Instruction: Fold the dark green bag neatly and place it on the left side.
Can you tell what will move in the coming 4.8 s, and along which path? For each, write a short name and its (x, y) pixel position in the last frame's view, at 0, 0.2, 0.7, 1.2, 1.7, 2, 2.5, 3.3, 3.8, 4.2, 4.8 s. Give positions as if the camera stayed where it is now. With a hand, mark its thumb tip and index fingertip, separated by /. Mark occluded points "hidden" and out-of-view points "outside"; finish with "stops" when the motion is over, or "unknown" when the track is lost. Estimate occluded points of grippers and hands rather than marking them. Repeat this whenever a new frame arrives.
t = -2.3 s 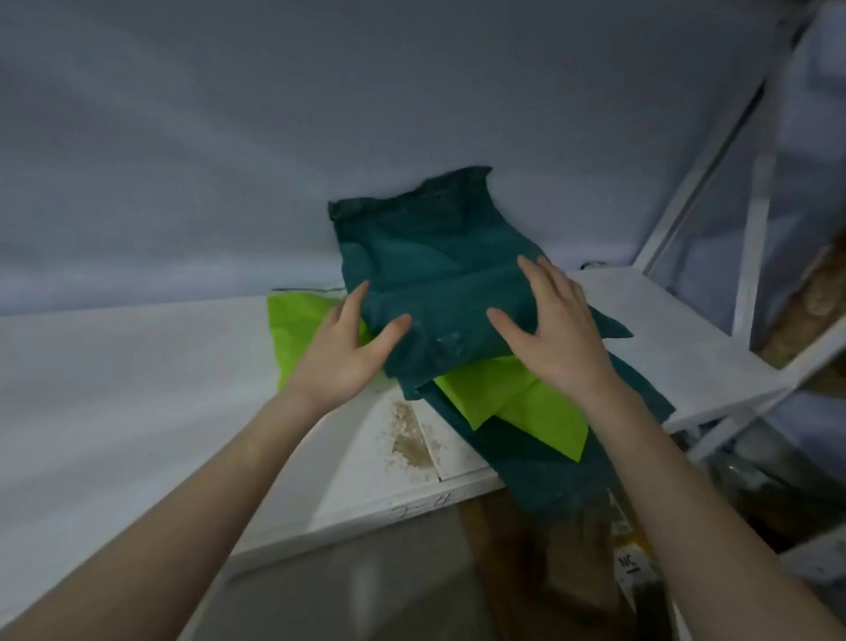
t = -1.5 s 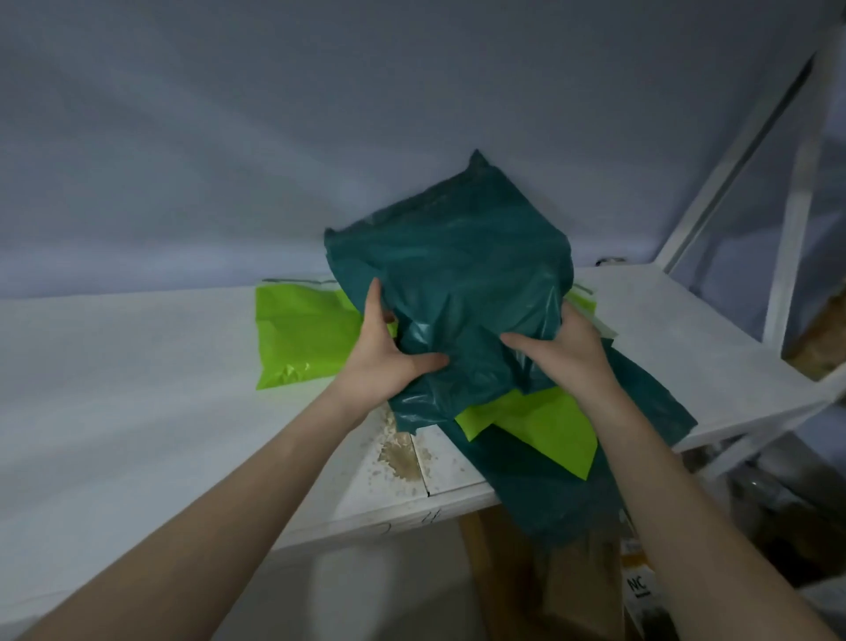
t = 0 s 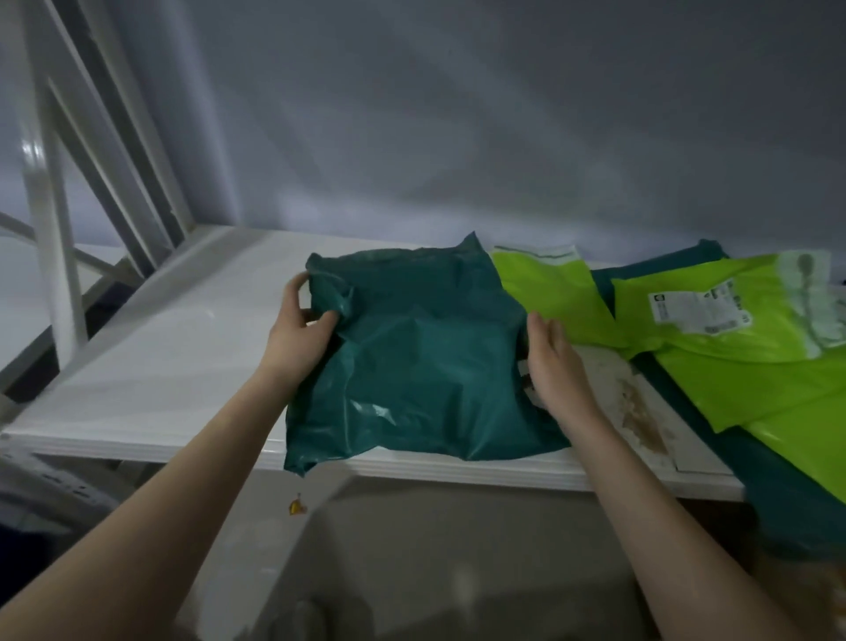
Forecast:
dark green mailer bag: (416, 354) (414, 358) (413, 361) (420, 347) (424, 338) (423, 339) (422, 347) (423, 346) (421, 342) (424, 350) (435, 354)
left hand: (339, 308)/(314, 272) (332, 318)/(320, 278) (302, 310)/(317, 290) (304, 300)/(308, 264) (304, 338)/(304, 374) (300, 360)/(307, 374) (295, 348)/(286, 380) (300, 333)/(271, 340) (533, 433)/(520, 394) (551, 446)/(547, 448) (578, 469)/(592, 444)
right hand: (530, 312)/(523, 328) (528, 316)/(531, 325) (524, 337)/(522, 333) (549, 333)/(529, 317) (549, 353)/(541, 378) (537, 371)/(541, 410) (549, 370)/(553, 409) (565, 379)/(547, 401) (546, 358)/(545, 388) (551, 364)/(556, 384) (558, 350)/(558, 367)

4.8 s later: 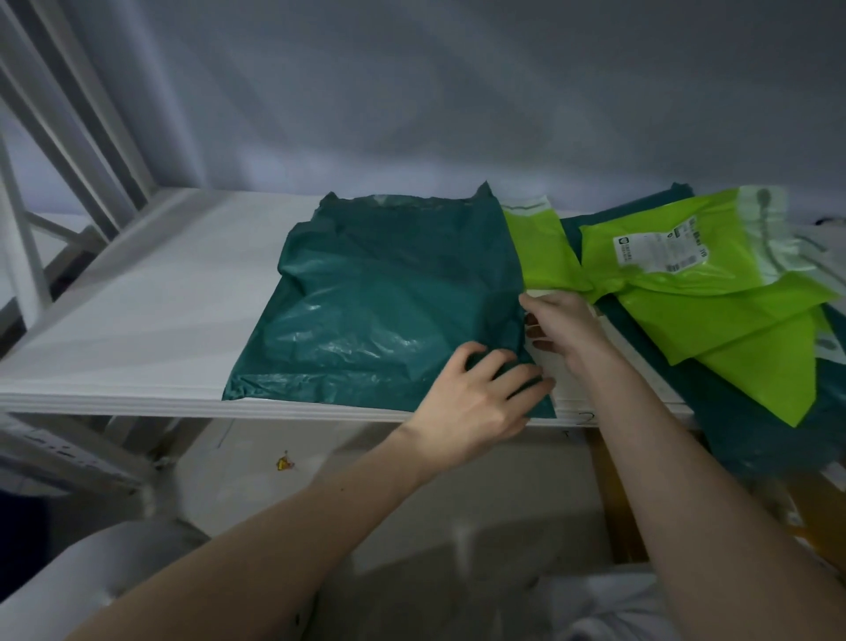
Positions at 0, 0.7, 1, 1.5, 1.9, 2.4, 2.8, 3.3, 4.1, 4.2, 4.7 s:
left hand: (529, 399)/(544, 375) (531, 387)/(543, 384) (530, 390)/(547, 385) (436, 270)/(444, 246) (296, 271)/(278, 281) (264, 281)/(263, 286) (266, 251)/(260, 239) (370, 254)/(374, 250) (297, 240)/(281, 252) (300, 241)/(297, 258) (290, 242)/(290, 236)
right hand: (518, 292)/(516, 308) (506, 306)/(509, 316) (512, 289)/(509, 297) (521, 285)/(516, 316) (523, 297)/(520, 316) (525, 312)/(522, 299) (530, 282)/(525, 280) (426, 266)/(433, 293) (489, 256)/(504, 250) (494, 254)/(506, 263) (504, 251)/(512, 253)

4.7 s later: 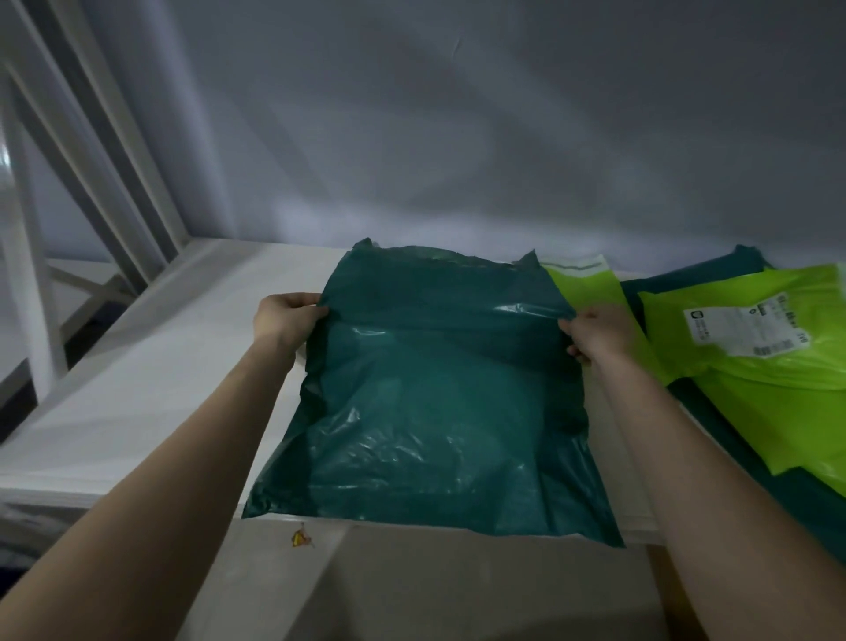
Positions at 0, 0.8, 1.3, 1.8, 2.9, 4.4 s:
dark green mailer bag: (443, 383) (449, 383) (449, 353) (448, 408) (453, 433) (461, 440)
left hand: (327, 308)/(327, 299) (325, 299)/(331, 292) (312, 282)/(323, 263) (304, 284)/(312, 285) (278, 402)/(293, 410) (303, 418)/(306, 454)
right hand: (563, 323)/(576, 329) (570, 307)/(573, 304) (583, 310)/(586, 296) (639, 295)/(613, 314) (592, 382)/(591, 406) (610, 408)/(606, 413)

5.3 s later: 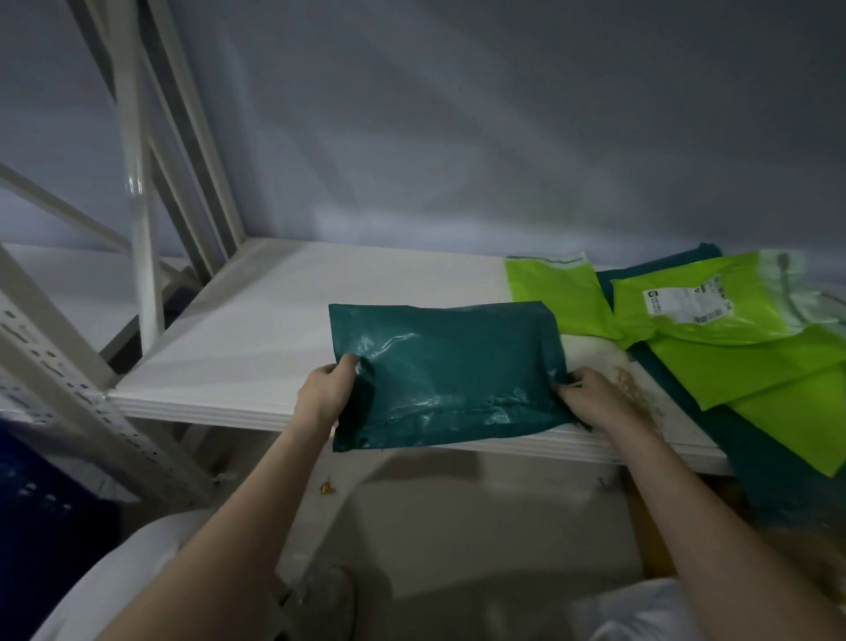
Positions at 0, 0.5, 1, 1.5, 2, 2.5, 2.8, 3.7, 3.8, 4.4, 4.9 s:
dark green mailer bag: (452, 374) (452, 366) (450, 361) (452, 329) (445, 323) (447, 319) (444, 330) stops
left hand: (353, 353)/(357, 376) (356, 345)/(360, 364) (352, 335)/(362, 345) (352, 318)/(361, 298) (353, 305)/(343, 287) (349, 344)/(330, 334) (340, 365)/(326, 340) (342, 384)/(371, 360) (346, 387)/(374, 359) (356, 390)/(363, 368) (390, 365)/(395, 350)
right hand: (546, 378)/(554, 391) (547, 346)/(545, 359) (545, 355)/(543, 363) (561, 322)/(556, 324) (543, 316)/(546, 317) (448, 338)/(440, 320) (398, 395)/(392, 357) (365, 400)/(366, 364) (365, 395)/(371, 363) (407, 394)/(419, 372) (453, 388)/(455, 371)

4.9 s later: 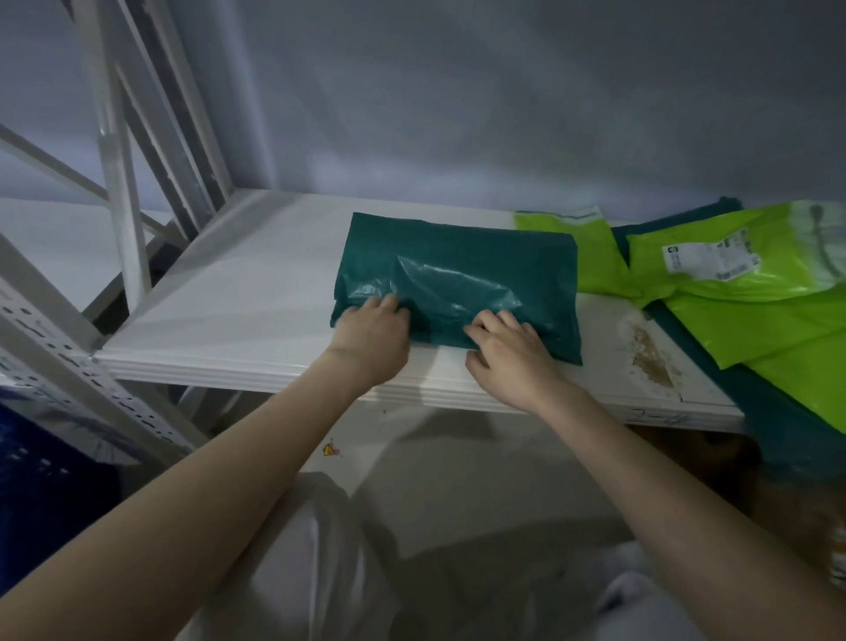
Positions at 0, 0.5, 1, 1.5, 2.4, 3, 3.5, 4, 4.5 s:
dark green mailer bag: (459, 284) (454, 285) (453, 286) (449, 289) (439, 294) (454, 288) (455, 297) (449, 296) (431, 278)
left hand: (399, 323)/(403, 309) (463, 356)/(473, 311) (480, 354)/(481, 324) (517, 366)/(509, 331) (553, 363)/(539, 331) (505, 359)/(491, 358) (399, 287)/(367, 291) (428, 272)/(414, 303) (369, 251)/(379, 260)
right hand: (466, 348)/(466, 331) (514, 355)/(499, 325) (511, 361)/(496, 331) (529, 363)/(514, 337) (567, 361)/(559, 352) (567, 293)/(574, 269) (514, 264)/(538, 271) (498, 270)/(499, 277) (480, 276)/(470, 293)

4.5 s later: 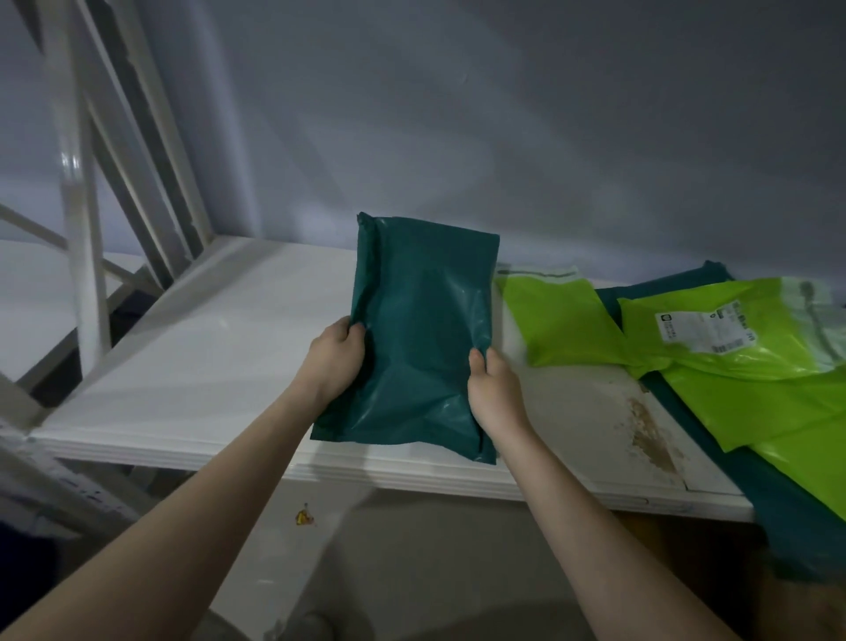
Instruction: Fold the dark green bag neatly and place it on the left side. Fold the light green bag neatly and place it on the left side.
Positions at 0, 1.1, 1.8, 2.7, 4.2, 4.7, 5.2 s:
dark green mailer bag: (420, 334) (224, 309) (189, 303) stops
small light green mailer bag: (560, 319) (560, 319) (560, 319) (560, 319) (488, 352) (471, 387) (467, 384)
left hand: (357, 319)/(366, 326) (156, 293)/(150, 269) (278, 246)/(269, 215) (538, 318)/(514, 302) (461, 326)/(444, 354) (431, 345)/(425, 339) (457, 377)/(453, 363)
right hand: (474, 348)/(464, 366) (184, 316)/(233, 280) (345, 262)/(378, 232) (622, 327)/(643, 313) (525, 351)/(543, 363) (523, 382)/(539, 374) (490, 391)/(496, 371)

